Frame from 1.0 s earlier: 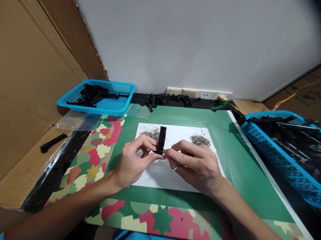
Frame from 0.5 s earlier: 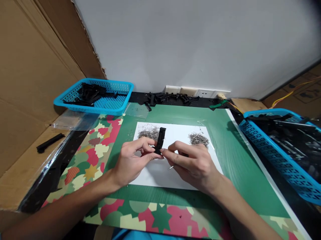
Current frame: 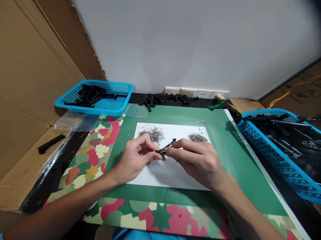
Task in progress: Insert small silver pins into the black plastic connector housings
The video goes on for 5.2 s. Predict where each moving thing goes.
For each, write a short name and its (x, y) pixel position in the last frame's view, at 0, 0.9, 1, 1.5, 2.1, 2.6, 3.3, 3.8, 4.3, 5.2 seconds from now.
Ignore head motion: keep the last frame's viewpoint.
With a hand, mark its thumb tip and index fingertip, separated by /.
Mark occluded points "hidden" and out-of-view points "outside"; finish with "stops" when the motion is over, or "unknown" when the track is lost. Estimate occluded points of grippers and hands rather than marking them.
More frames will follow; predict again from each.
black plastic connector housing: (167, 147) (171, 155) (171, 155) (167, 155) (166, 156) (170, 154) (180, 162) outside hidden hidden
thin silver pin: (173, 155) (176, 141) (180, 144) (171, 142) (171, 144) (171, 153) (179, 161) hidden hidden hidden
left hand: (163, 155)/(155, 153) (164, 160)/(166, 156) (163, 159)/(166, 155) (164, 158)/(165, 157) (163, 160)/(162, 160) (163, 157)/(166, 153) (165, 165)/(171, 158) (161, 163)/(175, 161) (159, 167)/(175, 168) (150, 135)/(159, 134)
right hand: (177, 150)/(167, 153) (184, 143)/(174, 143) (185, 141)/(175, 143) (170, 144)/(170, 148) (169, 146)/(168, 153) (180, 143)/(176, 148) (193, 165)/(187, 157) outside (236, 104)/(231, 100) (165, 142)/(156, 145)

